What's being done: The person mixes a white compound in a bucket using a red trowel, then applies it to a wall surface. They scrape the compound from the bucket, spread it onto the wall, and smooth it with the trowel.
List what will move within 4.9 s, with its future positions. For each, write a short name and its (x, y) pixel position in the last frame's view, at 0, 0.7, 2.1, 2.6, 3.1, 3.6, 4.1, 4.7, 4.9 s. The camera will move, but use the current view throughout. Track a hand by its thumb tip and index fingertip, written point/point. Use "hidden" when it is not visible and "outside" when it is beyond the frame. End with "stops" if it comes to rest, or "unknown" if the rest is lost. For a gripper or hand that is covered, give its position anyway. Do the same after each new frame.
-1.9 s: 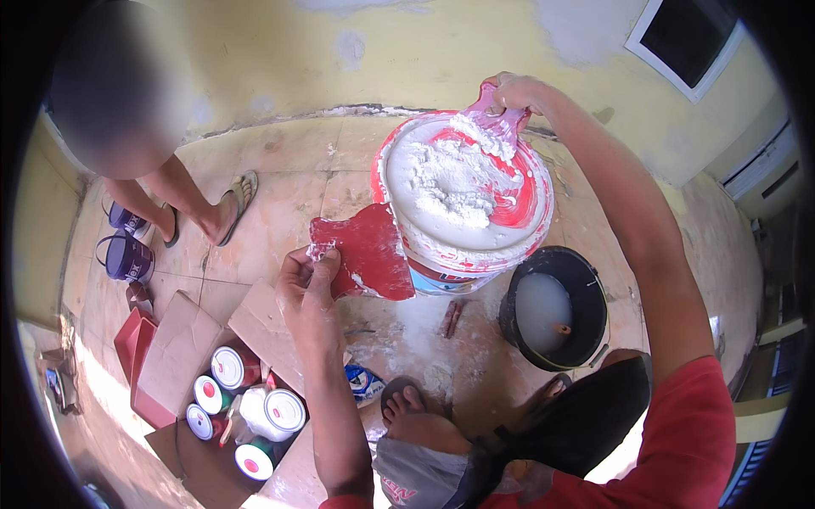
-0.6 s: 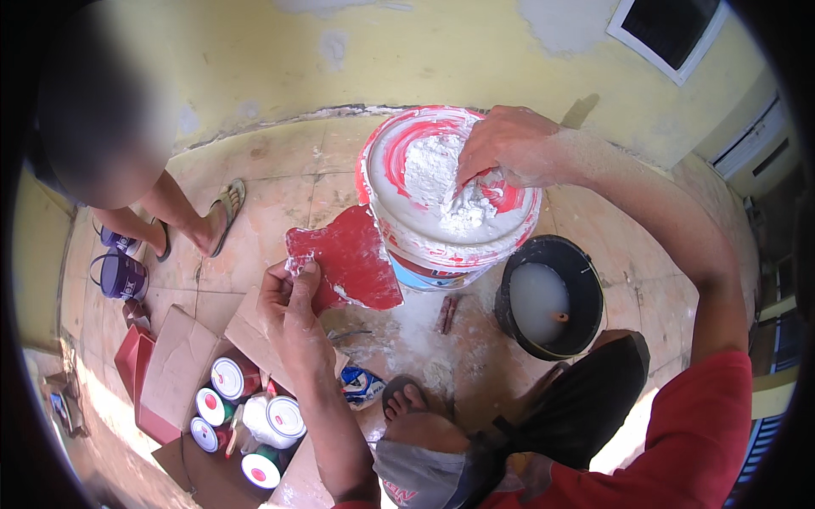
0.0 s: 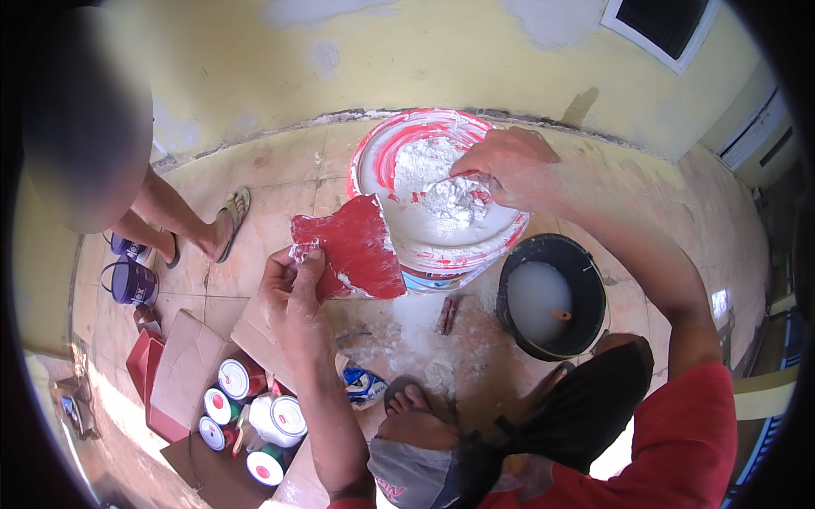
red plastic scraper: (350, 249) (367, 194) (350, 187) (370, 167) stops
red plastic scraper: (458, 195) (503, 139) (458, 188) (491, 207) (509, 200) stops
blue and white glue pouch: (363, 386) (363, 386) (363, 386) (363, 386) (363, 386) (378, 368) (416, 264) (454, 144) (457, 125)
left hand: (308, 251)/(309, 249) (326, 186)/(324, 189) (321, 174)/(322, 177) (343, 147)/(329, 164) (373, 372)/(346, 397) (369, 371)/(370, 367) (384, 257)/(354, 211) (405, 151)/(381, 141) (413, 130)/(383, 123)
right hand: (492, 184)/(455, 173) (499, 135)/(504, 128) (501, 174)/(468, 168) (542, 217)/(506, 189) (542, 258)/(526, 245) (557, 263)/(547, 251) (560, 264)/(554, 252) (576, 273)/(568, 261) (573, 278)/(569, 264)

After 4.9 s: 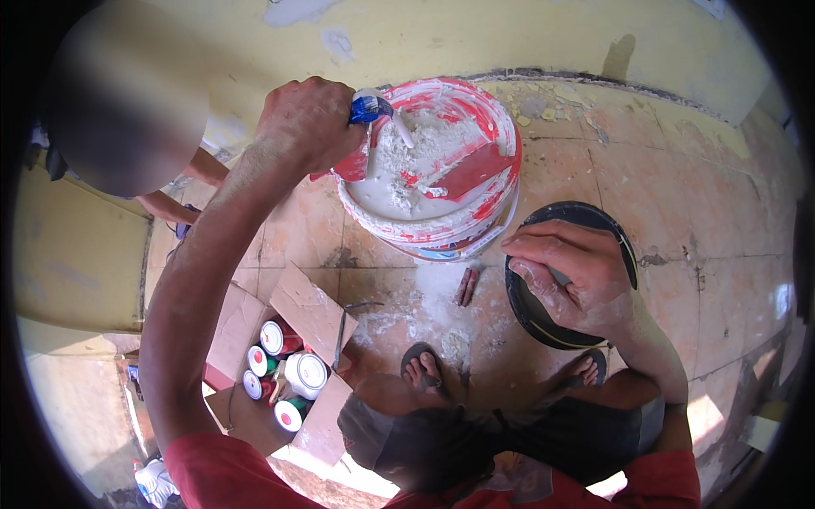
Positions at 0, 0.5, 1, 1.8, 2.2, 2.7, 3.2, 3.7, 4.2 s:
red plastic scraper: (475, 171) (475, 171) (475, 171) (475, 171) (475, 171) (451, 166) (449, 164) (457, 170) (431, 121)
blue and white glue pouch: (367, 111) (339, 68) (347, 183) (289, 131) (303, 194) (346, 187) (348, 193) (361, 335) (381, 346)
left hand: (352, 120)/(332, 118) (335, 75)/(307, 86) (358, 139)/(361, 160) (270, 73)/(303, 100) (293, 146)/(330, 158) (368, 156)/(378, 153) (387, 156)/(359, 176) (371, 333)/(366, 334) (393, 351)/(382, 357)
right hand: (529, 265)/(514, 247) (526, 263)/(515, 248) (519, 265)/(510, 248) (518, 255)/(510, 236) (512, 204)/(496, 163) (505, 165)/(481, 153) (481, 157)/(472, 143) (490, 161)/(466, 153) (447, 117)/(423, 114)

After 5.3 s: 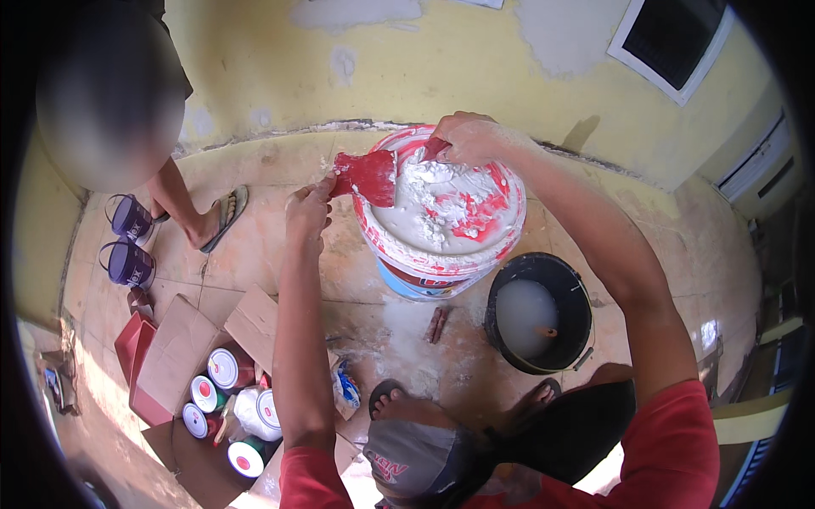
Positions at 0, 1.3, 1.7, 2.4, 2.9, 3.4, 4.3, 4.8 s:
red plastic scraper: (368, 176) (360, 179) (370, 179) (345, 185) (353, 184) (329, 195) (320, 202) (359, 192)
red plastic scraper: (430, 151) (437, 160) (440, 165) (453, 166) (456, 132) (397, 140) (458, 176) (448, 147)
left hand: (332, 172)/(328, 187) (325, 173)/(323, 177) (334, 169)/(333, 172) (308, 171)/(306, 180) (314, 170)/(313, 174) (287, 183)/(289, 187) (275, 192)/(276, 198) (307, 180)/(305, 185)
right hand: (450, 155)/(441, 146) (471, 172)/(441, 161) (477, 181)/(441, 168) (473, 175)/(452, 164) (467, 135)/(466, 123) (399, 141)/(390, 131) (467, 176)/(451, 172) (460, 159)/(446, 151)

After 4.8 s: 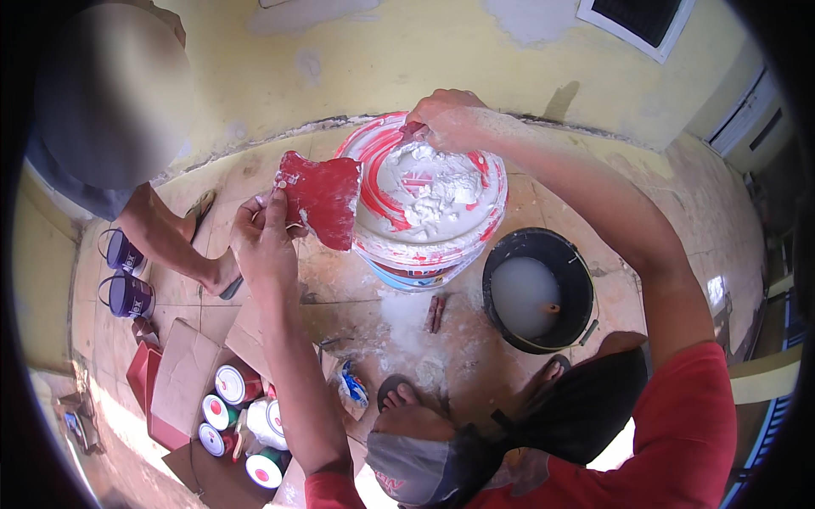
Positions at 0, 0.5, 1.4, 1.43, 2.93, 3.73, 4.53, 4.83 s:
red plastic scraper: (321, 197) (311, 208) (333, 189) (315, 209) (341, 184) (341, 187) (332, 198) (314, 210)
red plastic scraper: (414, 135) (441, 115) (398, 167) (375, 185) (437, 190) (445, 132) (440, 199) (429, 142)
left hand: (273, 194)/(274, 198) (265, 203)/(268, 209) (287, 183)/(286, 191) (284, 189)/(284, 196) (330, 176)/(315, 179) (319, 184)/(305, 187) (309, 195)/(299, 198) (292, 207)/(283, 210)
right hand: (428, 145)/(413, 139) (428, 116)/(435, 106) (394, 169)/(375, 148) (388, 175)/(369, 154) (461, 183)/(430, 185) (455, 136)/(452, 129) (446, 177)/(448, 183) (440, 150)/(423, 130)

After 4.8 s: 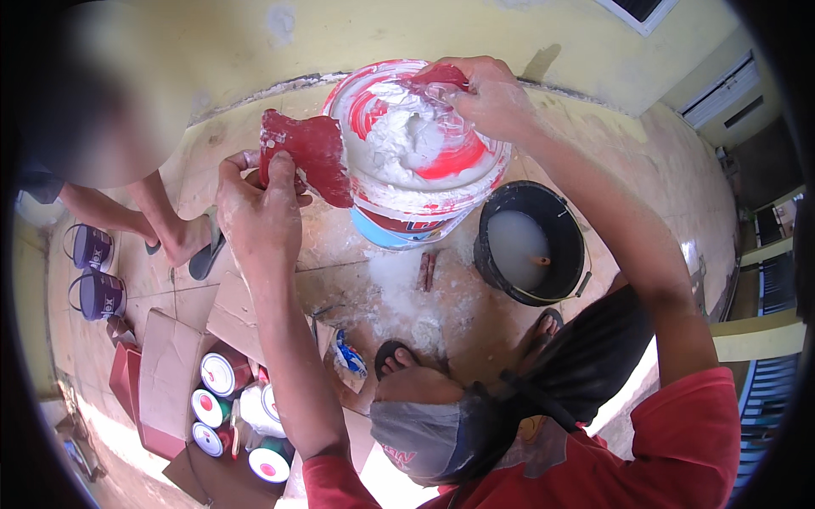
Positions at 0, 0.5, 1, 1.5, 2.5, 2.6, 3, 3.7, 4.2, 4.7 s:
red plastic scraper: (308, 154) (298, 168) (278, 168) (299, 166) (330, 147) (308, 162) (294, 177) (290, 191) (285, 200) (298, 203)
red plastic scraper: (436, 84) (494, 172) (364, 122) (435, 151) (411, 94) (408, 123) (390, 104) (349, 77) (393, 133) (454, 70)
left hand: (283, 151)/(269, 157) (270, 169)/(258, 173) (249, 168)/(237, 172) (270, 162)/(255, 167) (296, 148)/(282, 156) (285, 159)/(272, 166) (267, 174)/(255, 180) (257, 195)/(248, 201) (254, 206)/(244, 211) (272, 205)/(262, 203)
right hand: (448, 92)/(428, 71) (530, 171)/(494, 169) (392, 134)/(382, 115) (449, 134)/(426, 125) (431, 101)/(408, 92) (435, 116)/(410, 109) (412, 98)/(403, 87) (346, 81)/(336, 73) (410, 117)/(391, 115) (446, 55)/(451, 48)

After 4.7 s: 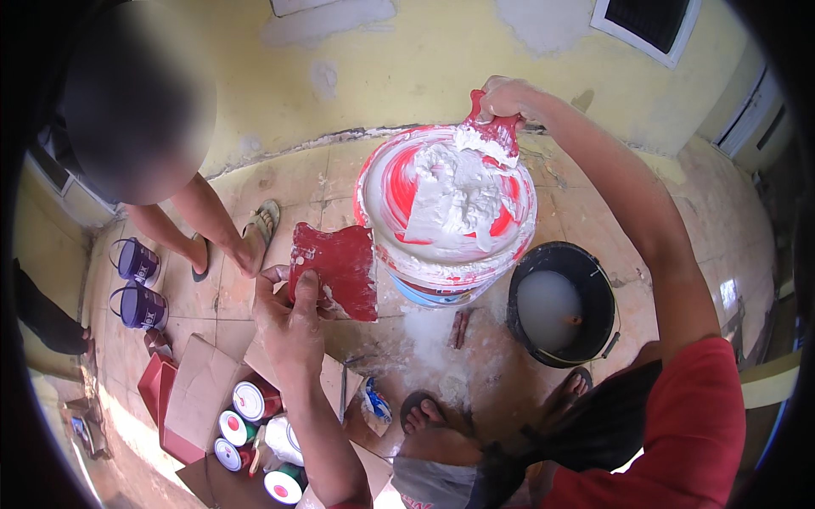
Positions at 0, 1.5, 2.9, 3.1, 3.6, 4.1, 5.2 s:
red plastic scraper: (335, 268) (360, 244) (341, 258) (358, 262) (339, 282) (361, 274) (356, 283)
red plastic scraper: (489, 132) (469, 181) (466, 175) (437, 190) (431, 143) (436, 135) (480, 192)
left hand: (312, 269)/(303, 265) (330, 245)/(319, 246) (314, 260)/(305, 262) (324, 268)/(314, 268) (311, 285)/(302, 284) (327, 278)/(316, 279) (324, 290)/(317, 290)
right hand: (480, 118)/(486, 110) (492, 189)/(463, 186) (482, 169)/(457, 168) (461, 181)/(436, 180) (452, 151)/(443, 140) (441, 133)/(439, 119) (465, 168)/(466, 167)

